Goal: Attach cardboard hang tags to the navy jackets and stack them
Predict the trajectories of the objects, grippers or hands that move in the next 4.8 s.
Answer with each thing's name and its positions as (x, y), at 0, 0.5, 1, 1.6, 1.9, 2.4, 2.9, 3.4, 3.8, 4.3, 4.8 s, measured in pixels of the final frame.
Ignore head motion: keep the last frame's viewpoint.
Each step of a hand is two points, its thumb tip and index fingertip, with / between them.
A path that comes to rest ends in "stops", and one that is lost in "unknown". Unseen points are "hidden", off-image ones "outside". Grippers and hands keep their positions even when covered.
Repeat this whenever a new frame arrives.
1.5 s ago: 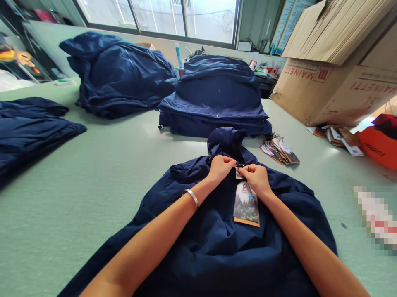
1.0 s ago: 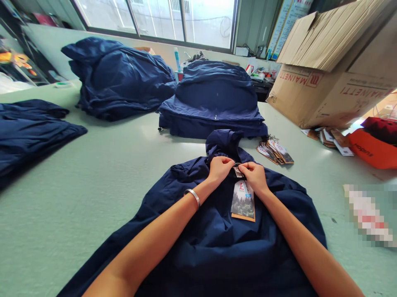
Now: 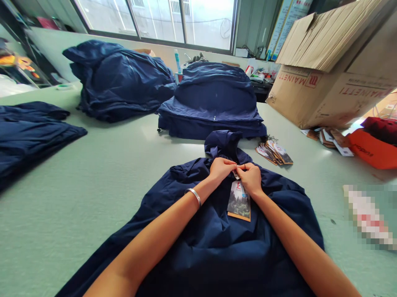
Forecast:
cardboard hang tag with string: (239, 200) (241, 198) (234, 186) (228, 176) (240, 169) (236, 172) (236, 172) (236, 172) stops
left hand: (236, 167)/(237, 166) (235, 158)/(235, 157) (238, 141)/(239, 141) (228, 135)/(229, 137) (225, 134)/(226, 135) (235, 136)/(236, 137) (235, 139)/(238, 139) (237, 141)/(239, 142) (243, 145)/(244, 145) (243, 156)/(243, 153) (242, 154)/(243, 152)
right hand: (237, 167)/(236, 169) (242, 158)/(239, 165) (239, 146)/(238, 149) (249, 142)/(245, 141) (257, 139)/(254, 138) (234, 145)/(235, 144) (234, 145)/(234, 143) (238, 143)/(238, 140) (242, 139)/(241, 140) (253, 131)/(252, 134) (262, 132)/(263, 136)

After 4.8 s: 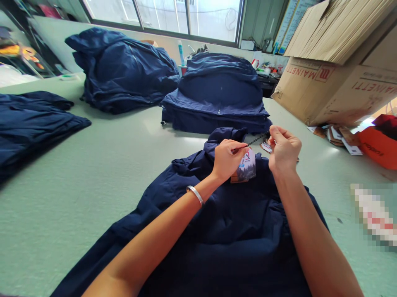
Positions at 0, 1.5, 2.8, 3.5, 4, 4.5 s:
cardboard hang tag with string: (245, 167) (233, 176) stops
left hand: (248, 148)/(249, 146) (236, 154)/(241, 161) (238, 153)/(241, 153) stops
right hand: (270, 125)/(271, 129) (247, 167)/(251, 172) (242, 152)/(232, 148) (241, 153)/(231, 149) (240, 153)/(234, 152) (242, 153)/(243, 157)

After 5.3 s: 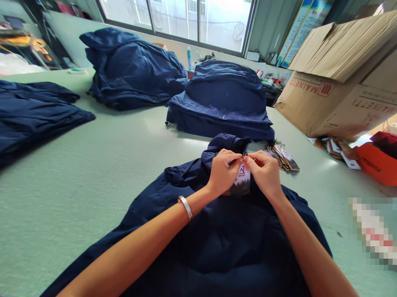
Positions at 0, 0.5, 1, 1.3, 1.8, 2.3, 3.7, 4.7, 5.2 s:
left hand: (241, 159)/(246, 160) (242, 162)/(244, 159) (239, 158)/(241, 159) (243, 158)/(243, 158) (240, 158)/(245, 159) (241, 157)/(244, 158) (242, 148)/(243, 153) (244, 148)/(248, 150) (247, 156)/(249, 159)
right hand: (246, 158)/(242, 159) (248, 158)/(243, 160) (246, 160)/(241, 163) (246, 160)/(244, 163) (246, 160)/(245, 163) (246, 160)/(244, 163) (239, 161)/(239, 162) (245, 154)/(243, 154) (250, 153)/(247, 152)

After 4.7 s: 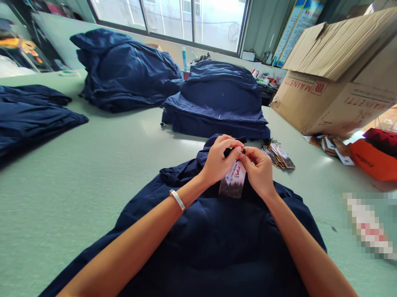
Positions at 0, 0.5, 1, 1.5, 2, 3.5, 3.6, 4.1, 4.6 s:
cardboard hang tag with string: (233, 179) (233, 180) (232, 180) (232, 180) (232, 180) (228, 178) (223, 176) (210, 175) (205, 173)
left hand: (239, 148)/(243, 150) (242, 156)/(244, 159) (241, 157)/(243, 160) (241, 157)/(241, 159) (243, 156)/(244, 158) (235, 168)/(227, 171) (232, 165)/(227, 167) (240, 167)/(243, 161) (234, 167)/(241, 164)
right hand: (240, 154)/(238, 154) (244, 152)/(242, 151) (250, 149)/(247, 148) (247, 152)/(244, 150) (244, 154)/(243, 153) (248, 157)/(247, 162) (249, 157)/(248, 163) (241, 161)/(241, 166) (240, 163)/(239, 168)

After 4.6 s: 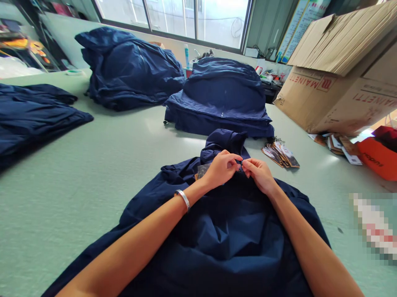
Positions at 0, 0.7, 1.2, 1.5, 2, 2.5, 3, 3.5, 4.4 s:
navy hooded jacket: (219, 233) (219, 233) (219, 233) (220, 233) (219, 234) (219, 234) (219, 233) (221, 228) (225, 217)
cardboard hang tag with string: (208, 172) (204, 172) (203, 174) (203, 174) (203, 174) (204, 174) (202, 173) (217, 177) (212, 177)
left hand: (237, 165)/(243, 162) (235, 166)/(236, 174) (235, 166)/(237, 171) (235, 166)/(237, 169) (235, 165)/(236, 171) (236, 167)/(237, 173) (236, 168)/(236, 176) (224, 155)/(229, 158) (179, 179)/(188, 161)
right hand: (242, 161)/(242, 167) (241, 166)/(246, 174) (245, 161)/(244, 171) (245, 166)/(246, 174) (246, 166)/(252, 174) (247, 164)/(251, 173) (241, 165)/(249, 176) (258, 155)/(247, 167) (272, 203)/(273, 182)

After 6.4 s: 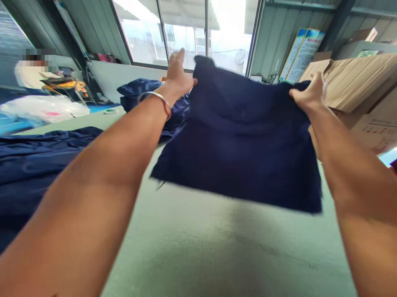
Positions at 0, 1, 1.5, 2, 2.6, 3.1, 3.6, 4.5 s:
navy hooded jacket: (245, 139) (241, 120) stops
navy hooded jacket: (31, 161) (31, 161) (31, 161) outside (30, 228) (246, 295) (254, 286) outside
right hand: (291, 98)/(299, 90) (229, 180)/(229, 181) (143, 199)/(146, 203) (82, 189)/(90, 187) (168, 192)/(167, 193) (313, 241)/(306, 233) (304, 266)/(304, 261) (275, 233)/(263, 225)

